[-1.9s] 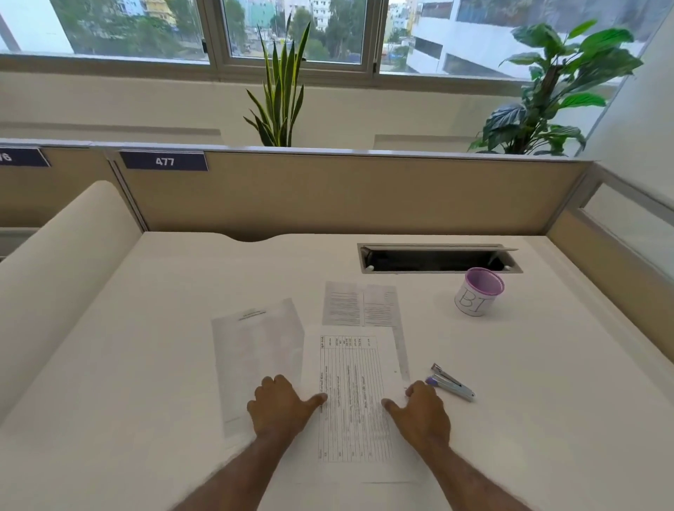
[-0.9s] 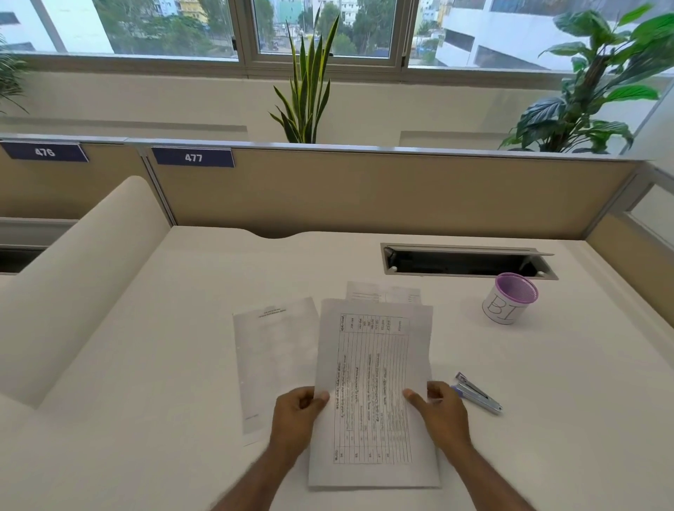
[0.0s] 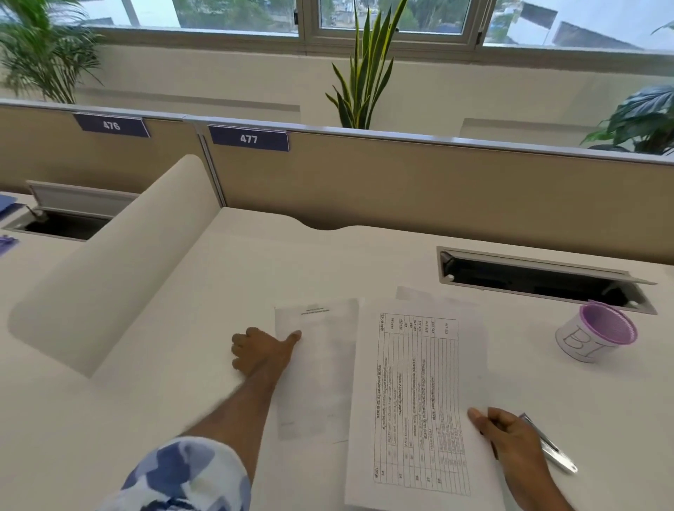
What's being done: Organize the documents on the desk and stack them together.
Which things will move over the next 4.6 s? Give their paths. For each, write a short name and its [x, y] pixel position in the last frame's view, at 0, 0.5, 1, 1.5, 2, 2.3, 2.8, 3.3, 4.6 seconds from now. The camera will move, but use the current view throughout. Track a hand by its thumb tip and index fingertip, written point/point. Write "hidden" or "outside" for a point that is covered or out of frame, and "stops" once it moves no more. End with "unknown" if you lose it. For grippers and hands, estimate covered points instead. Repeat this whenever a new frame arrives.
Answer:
sheet with printed table: [419, 402] [410, 400] [360, 399] [351, 407] [351, 411] [341, 411] [328, 406] [341, 408] hidden
mostly blank rough-work sheet: [316, 369] [310, 374] [284, 402] [278, 422] [283, 435] hidden hidden hidden hidden
sheet with two-column text: [432, 297] [432, 297] [432, 297] [432, 297] [432, 297] [432, 297] [443, 346] [470, 313] [383, 391]
left hand: [299, 334]/[256, 342] [299, 337]/[273, 321] [293, 348]/[306, 346] [281, 354]/[299, 352] [306, 367]/[306, 358] [296, 372]/[296, 357] [286, 374]/[288, 362] [291, 367]/[295, 360] [338, 345]/[345, 334]
right hand: [469, 417]/[466, 420] [460, 411]/[457, 412] [406, 398]/[403, 401] [396, 404]/[395, 398] [396, 400]/[397, 395] [428, 378]/[443, 379] [445, 380]/[484, 379] [468, 361]/[466, 338] [422, 369]/[418, 362]

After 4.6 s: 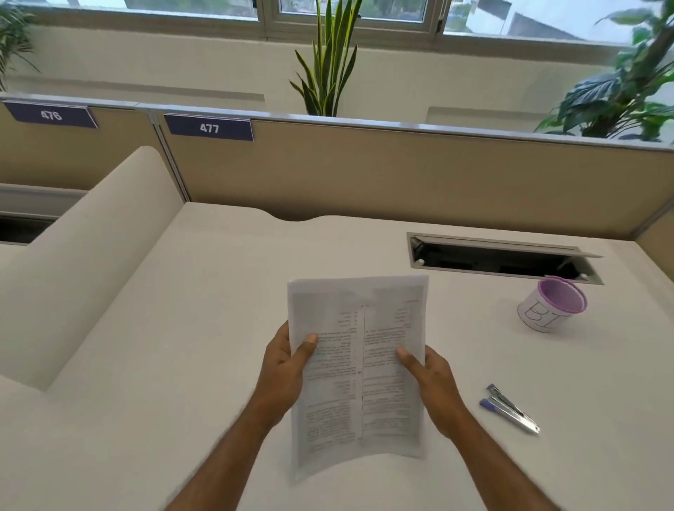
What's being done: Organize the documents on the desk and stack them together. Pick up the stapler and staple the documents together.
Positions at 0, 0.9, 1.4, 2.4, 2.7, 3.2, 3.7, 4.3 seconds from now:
sheet with two-column text: [359, 374] [412, 364] [455, 429] [468, 418] [461, 402] [456, 404] [461, 431] [454, 448]
small blue and silver stapler: [510, 411] [510, 411] [510, 411] [510, 411] [496, 392] [505, 356] [494, 321] [489, 342]
left hand: [314, 334]/[320, 323] [330, 323]/[342, 330] [376, 335]/[379, 349] [411, 307]/[412, 328] [403, 302]/[403, 327] [407, 306]/[405, 331] [413, 318]/[413, 337] [420, 326]/[421, 335]
right hand: [397, 351]/[394, 345] [453, 360]/[468, 340] [414, 284]/[415, 296] [464, 279]/[445, 293] [485, 405]/[490, 382] [498, 351]/[485, 337] [480, 331]/[458, 302] [462, 345]/[445, 325]

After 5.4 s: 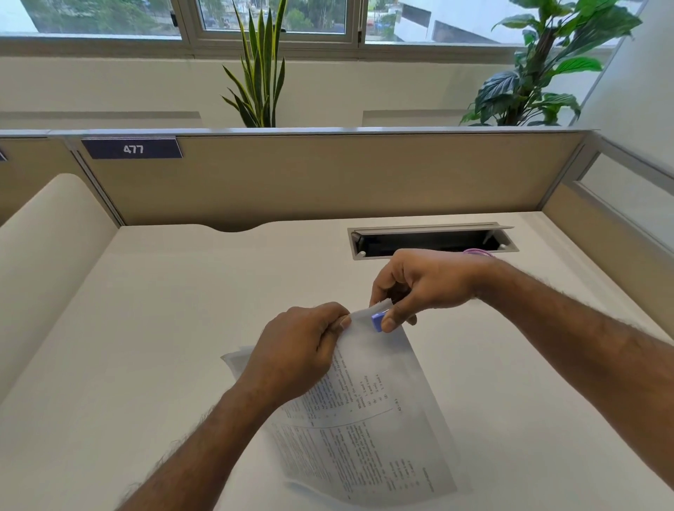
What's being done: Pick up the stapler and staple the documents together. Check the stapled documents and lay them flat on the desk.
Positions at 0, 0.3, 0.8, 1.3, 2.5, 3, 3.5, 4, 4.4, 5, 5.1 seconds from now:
mostly blank rough-work sheet: hidden hidden hidden hidden [329, 333] [348, 345] [341, 348] [320, 319] [323, 338] [297, 274] hidden
sheet with two-column text: [348, 416] [342, 396] [352, 350] [361, 332] hidden hidden hidden hidden hidden hidden [319, 297]
small blue and silver stapler: [383, 317] [406, 275] [426, 330] [442, 372] stops
left hand: [351, 316]/[354, 319] [329, 301]/[334, 317] [285, 274]/[302, 298] [270, 271]/[295, 291] [294, 257]/[304, 265] [320, 275]/[336, 252] [267, 290]/[278, 286] [238, 284]/[248, 283] [238, 285]/[247, 283] [292, 266]/[289, 270] [315, 248]/[300, 251]
right hand: [378, 323]/[374, 318] [401, 291]/[394, 278] [433, 382]/[434, 381] [462, 315]/[415, 315] [391, 287]/[403, 262] [360, 258]/[354, 245] [395, 238]/[380, 246] [419, 218]/[399, 245] [414, 218]/[390, 239] [307, 350]/[331, 302] [342, 330]/[336, 305]

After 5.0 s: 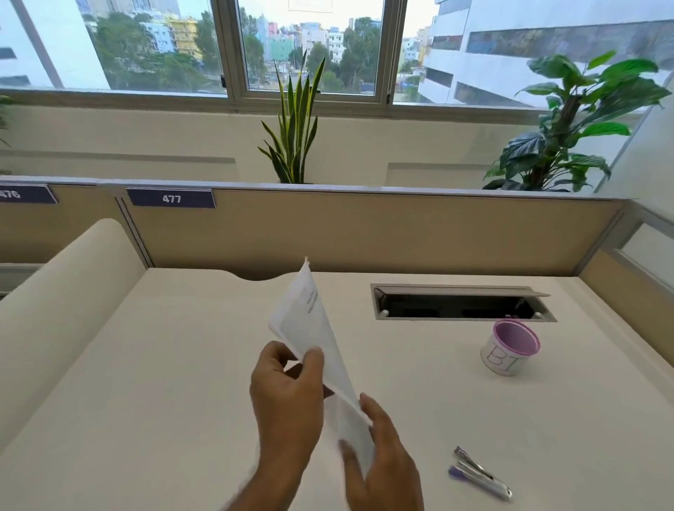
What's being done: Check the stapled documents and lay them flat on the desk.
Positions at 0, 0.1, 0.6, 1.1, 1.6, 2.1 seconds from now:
sheet with two-column text: hidden [342, 377] [342, 334] [331, 320] stops
left hand: [316, 345]/[313, 350] [343, 330]/[326, 329] [285, 372]/[295, 365] [289, 335]/[291, 333] [301, 348]/[294, 339] [294, 341]/[289, 322]
right hand: [325, 443]/[355, 388] [365, 417]/[361, 389] [376, 353]/[372, 341] [363, 335]/[372, 327] [353, 348]/[361, 333] [374, 353]/[378, 335]

